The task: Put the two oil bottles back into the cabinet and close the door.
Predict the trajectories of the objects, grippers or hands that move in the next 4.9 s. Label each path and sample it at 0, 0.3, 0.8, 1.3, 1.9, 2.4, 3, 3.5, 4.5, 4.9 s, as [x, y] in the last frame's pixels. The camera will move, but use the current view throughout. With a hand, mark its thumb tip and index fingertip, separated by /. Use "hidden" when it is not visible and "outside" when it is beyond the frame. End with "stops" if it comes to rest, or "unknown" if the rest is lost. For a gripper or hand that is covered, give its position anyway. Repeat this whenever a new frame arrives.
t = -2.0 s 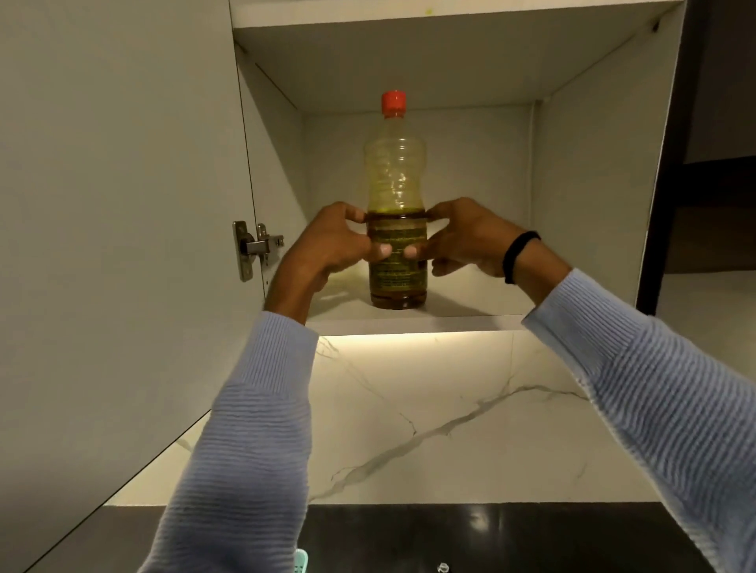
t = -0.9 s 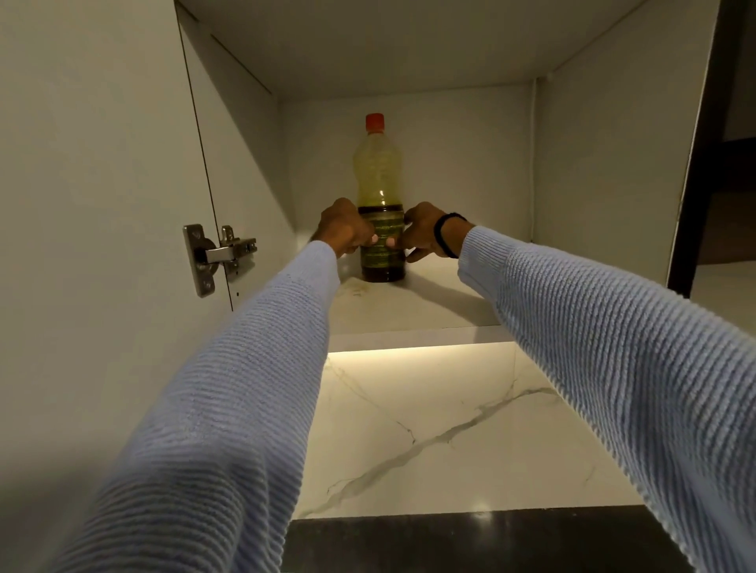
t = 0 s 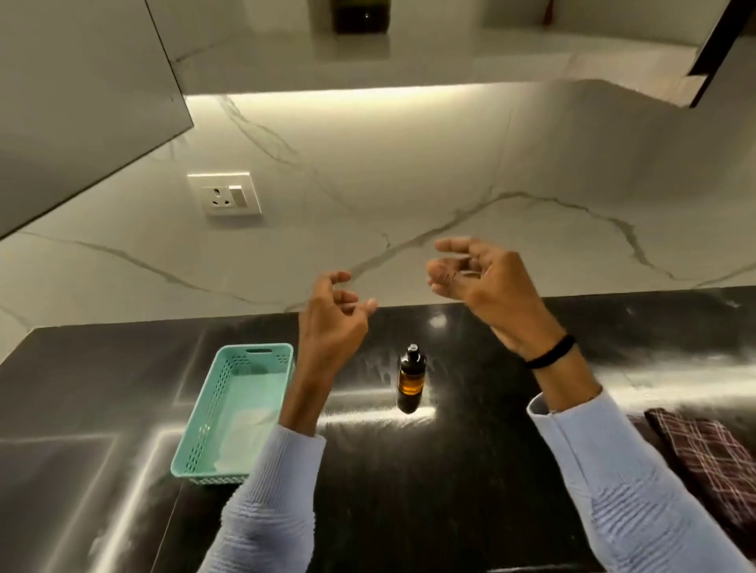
small oil bottle with black cap: [411, 372] [411, 372] [411, 357] [417, 349] [422, 326] [511, 173] outside outside outside outside
left hand: [375, 299]/[351, 272] [387, 363]/[367, 341] [402, 388]/[395, 361] [398, 383]/[404, 358] [405, 360]/[407, 334] [433, 253]/[443, 224] outside outside outside outside
right hand: [431, 274]/[437, 250] [418, 354]/[427, 332] [410, 391]/[421, 364] [418, 388]/[419, 360] [414, 367]/[420, 338] [457, 258]/[451, 225] outside outside outside outside

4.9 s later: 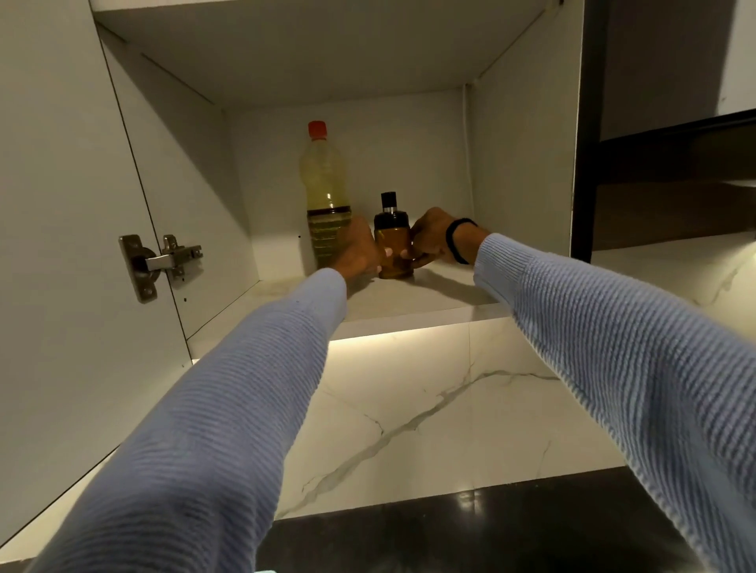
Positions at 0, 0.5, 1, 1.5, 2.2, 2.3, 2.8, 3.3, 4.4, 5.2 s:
left hand: [388, 249]/[372, 243] [384, 245]/[376, 238] [386, 245]/[378, 237] [385, 248]/[379, 239] [384, 245]/[378, 240] [384, 246]/[379, 240] [384, 251]/[380, 244] [368, 227]/[356, 226] [329, 248]/[310, 248] [270, 246]/[229, 218]
right hand: [402, 254]/[404, 244] [396, 256]/[401, 246] [392, 253]/[401, 243] [396, 252]/[402, 245] [394, 251]/[405, 245] [394, 252]/[405, 245] [395, 251]/[404, 244] [399, 235]/[408, 234] [330, 248]/[349, 242] [344, 249]/[354, 243]

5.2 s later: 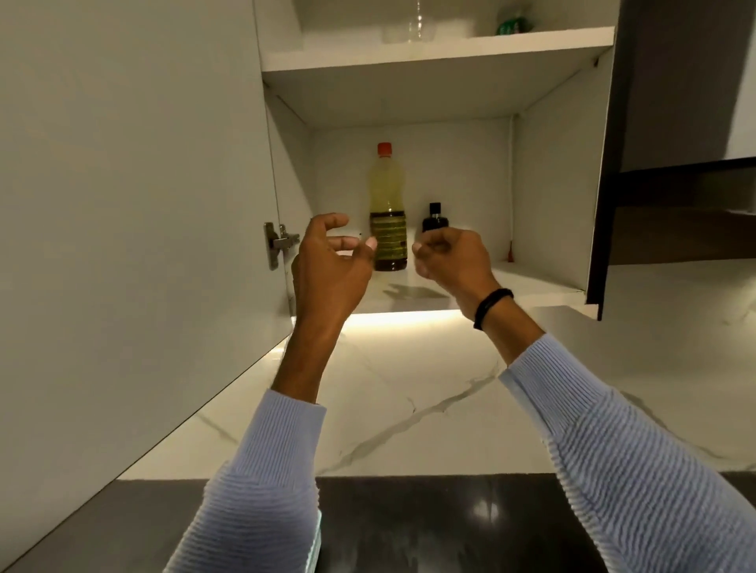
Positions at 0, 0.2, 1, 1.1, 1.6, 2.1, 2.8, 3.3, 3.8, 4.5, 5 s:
brown cabinet door with white inner side: [136, 177] [136, 177] [136, 177] [136, 177] [34, 0] outside [247, 5] [385, 12] [413, 34] [411, 48] [401, 53]
left hand: [371, 235]/[343, 215] [361, 245]/[320, 216] unknown

